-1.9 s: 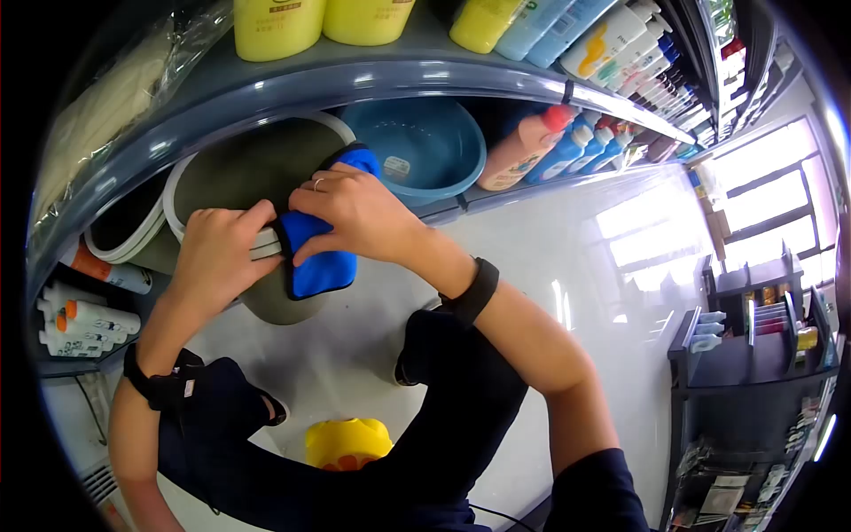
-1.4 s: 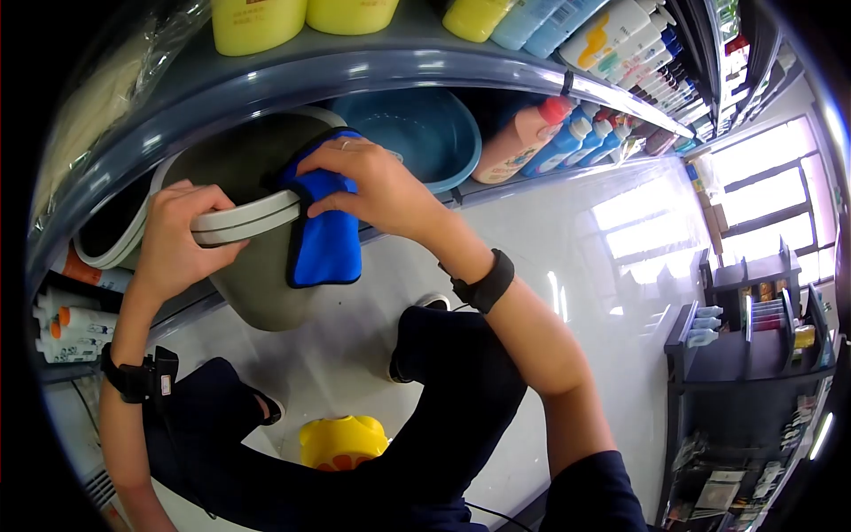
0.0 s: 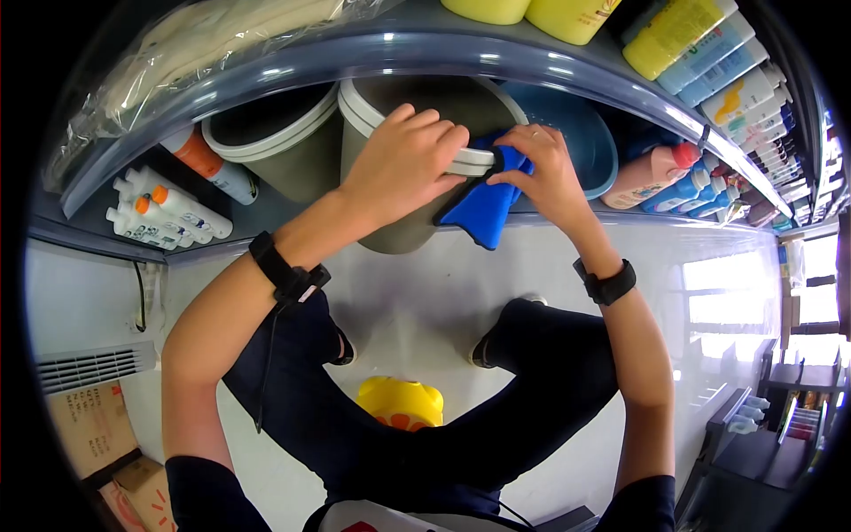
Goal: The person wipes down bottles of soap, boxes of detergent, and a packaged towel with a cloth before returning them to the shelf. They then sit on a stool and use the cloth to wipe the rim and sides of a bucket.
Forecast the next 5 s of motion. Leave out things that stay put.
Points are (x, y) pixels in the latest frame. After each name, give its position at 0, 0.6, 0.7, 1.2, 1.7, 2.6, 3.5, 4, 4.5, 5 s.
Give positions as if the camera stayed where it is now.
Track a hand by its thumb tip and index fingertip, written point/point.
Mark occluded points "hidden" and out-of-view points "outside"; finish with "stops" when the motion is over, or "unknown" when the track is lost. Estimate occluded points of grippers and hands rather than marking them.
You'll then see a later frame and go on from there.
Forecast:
gray bucket stack with white rims: (419, 166) (413, 160) (410, 163) (420, 172) (407, 175) (402, 165) (400, 168) (398, 169) (406, 172) (400, 167)
blue cloth with black trim: (489, 197) (441, 192) (451, 193) (486, 197) (465, 199) (457, 194) (458, 194) (471, 193) (478, 197) (457, 198)
left hand: (454, 182)/(454, 149) (416, 153)/(411, 126) (407, 153)/(400, 125) (423, 153)/(443, 119) (429, 163)/(434, 140) (430, 156)/(447, 128) (431, 146)/(457, 119) (436, 142)/(447, 119) (426, 149)/(445, 126) (436, 155)/(454, 134)
right hand: (495, 179)/(500, 146) (446, 160)/(469, 132) (464, 159)/(480, 128) (495, 161)/(506, 136) (484, 171)/(504, 140) (464, 160)/(488, 136) (441, 155)/(481, 133) (487, 146)/(497, 124) (487, 156)/(505, 127) (475, 143)/(488, 140)

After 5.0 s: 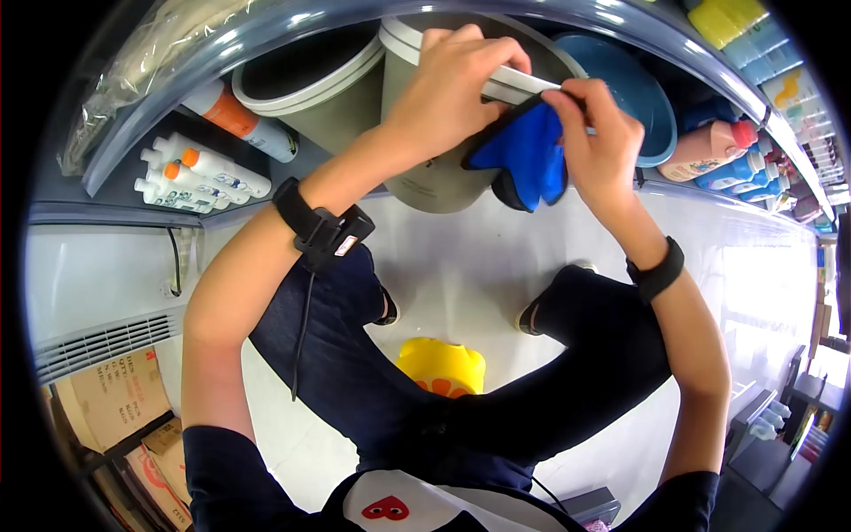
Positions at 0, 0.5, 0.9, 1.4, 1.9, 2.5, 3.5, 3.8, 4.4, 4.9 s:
blue cloth with black trim: (524, 149) (497, 158) (505, 159) (517, 162) (522, 155) (518, 153) (516, 151) (504, 158) (507, 155) (511, 160)
left hand: (498, 101)/(521, 78) (507, 97)/(519, 74) (512, 92)/(515, 67) (516, 96)/(526, 75) (518, 89)/(526, 66) (508, 94)/(520, 74) stops
right hand: (545, 89)/(559, 87) (527, 102)/(544, 116) (535, 101)/(548, 119) (534, 103)/(553, 125) (551, 95)/(564, 118) (531, 97)/(547, 119) (534, 94)/(545, 108) (528, 94)/(539, 97) (537, 94)/(549, 104) (536, 94)/(552, 107)

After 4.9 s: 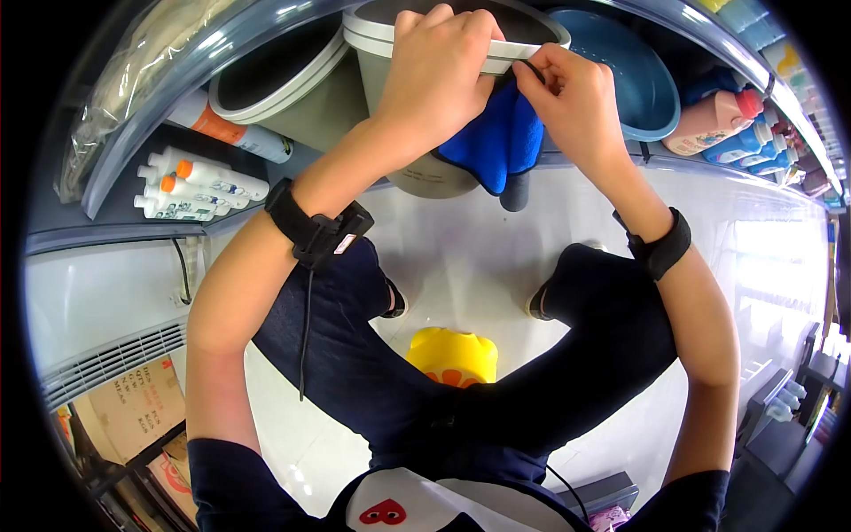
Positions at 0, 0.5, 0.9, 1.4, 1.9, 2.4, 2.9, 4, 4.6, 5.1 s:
blue cloth with black trim: (499, 141) (500, 145) (518, 138) (505, 148) (507, 146) (508, 145) (504, 147) (491, 155) (531, 132) (499, 151)
left hand: (484, 68)/(495, 46) (483, 71)/(496, 51) (486, 71)/(494, 51) (485, 76)/(491, 54) (489, 77)/(502, 57) (483, 75)/(490, 63) (482, 78)/(485, 70) (483, 85)/(489, 75) (472, 90)/(482, 66) (465, 92)/(482, 71)
right hand: (519, 68)/(538, 81) (508, 72)/(525, 79) (549, 70)/(566, 78) (527, 97)/(532, 99) (533, 79)/(545, 88) (537, 81)/(551, 89) (537, 84)/(550, 92) (509, 80)/(522, 79) (558, 70)/(574, 85) (519, 88)/(536, 95)

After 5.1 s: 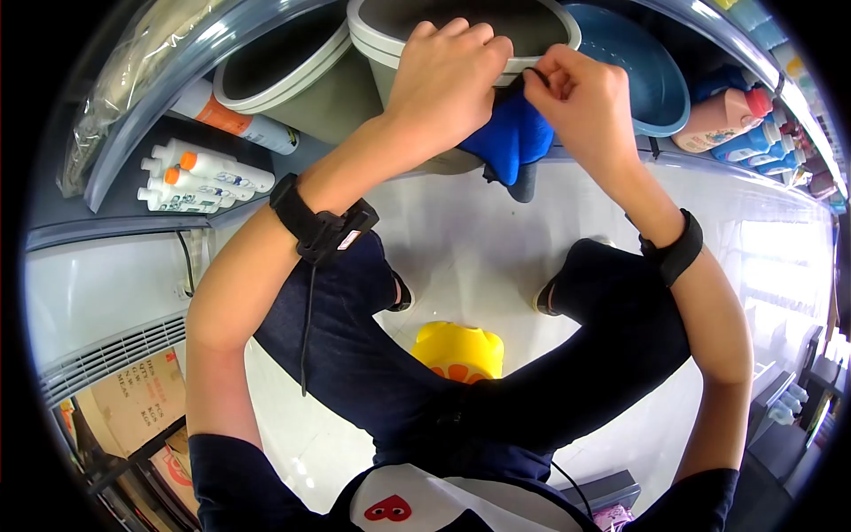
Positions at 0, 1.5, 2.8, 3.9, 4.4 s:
gray bucket stack with white rims: (455, 82) (474, 68) (486, 82) (481, 87) (479, 84)
blue cloth with black trim: (512, 141) (558, 134) (544, 99) (526, 118) (512, 119)
left hand: (477, 81)/(494, 60) (543, 82)/(543, 62) (548, 55)/(543, 6) (534, 60)/(514, 23) (504, 59)/(521, 21)
right hand: (533, 78)/(550, 85) (589, 73)/(586, 78) (553, 19)/(581, 11) (561, 53)/(563, 26) (526, 51)/(564, 30)

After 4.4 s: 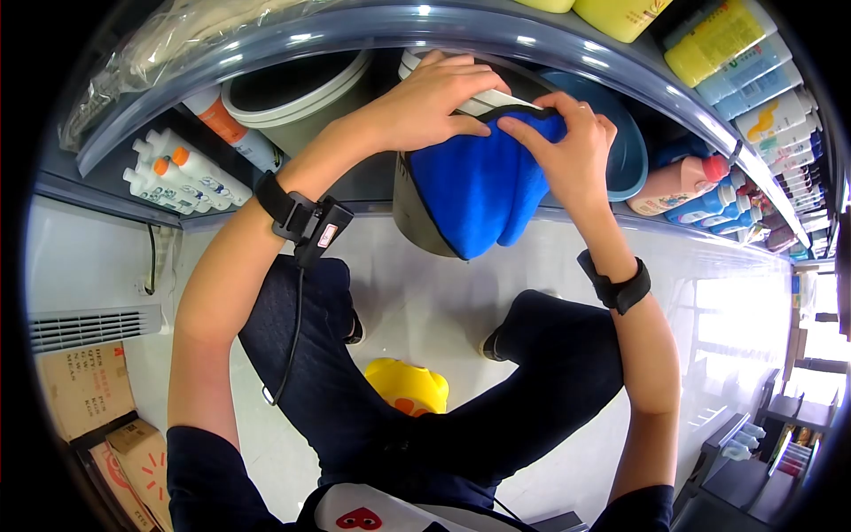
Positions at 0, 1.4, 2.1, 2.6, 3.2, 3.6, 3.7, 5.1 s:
gray bucket stack with white rims: (459, 146) (474, 146) (471, 145) (467, 144) (479, 143) (479, 147) (475, 147) (464, 144)
left hand: (484, 128)/(504, 97) (526, 139)/(493, 107) (518, 143)/(487, 107) (502, 147)/(492, 107) (509, 137)/(493, 113) (508, 133)/(458, 109) (515, 126)/(454, 110) (508, 133)/(495, 109)
right hand: (503, 124)/(538, 108) (536, 128)/(535, 116) (524, 146)/(540, 132) (528, 134)/(536, 125) (522, 153)/(539, 128) (534, 147)/(526, 122) (535, 148)/(527, 122) (529, 136)/(550, 134)

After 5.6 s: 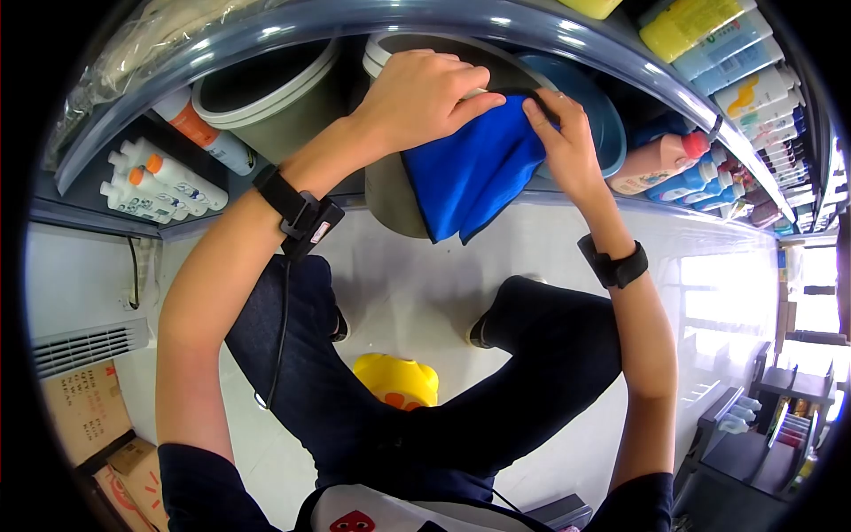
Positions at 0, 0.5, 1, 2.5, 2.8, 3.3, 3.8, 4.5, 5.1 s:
blue cloth with black trim: (472, 165) (470, 170) (461, 172) (463, 174) (463, 170) (461, 169) (460, 167) stops
left hand: (498, 102)/(458, 92) (502, 124)/(442, 95) (475, 123)/(449, 91) (470, 82)/(423, 85) (457, 73)/(427, 68) (480, 125)/(469, 80) (486, 117)/(476, 83) (484, 126)/(456, 91) (469, 124)/(445, 86)
right hand: (521, 104)/(525, 100) (521, 116)/(515, 105) (496, 122)/(517, 117) (505, 125)/(498, 97) (509, 121)/(502, 93) (505, 120)/(503, 95) (507, 117)/(503, 95) (498, 107)/(498, 99) (505, 116)/(510, 102)

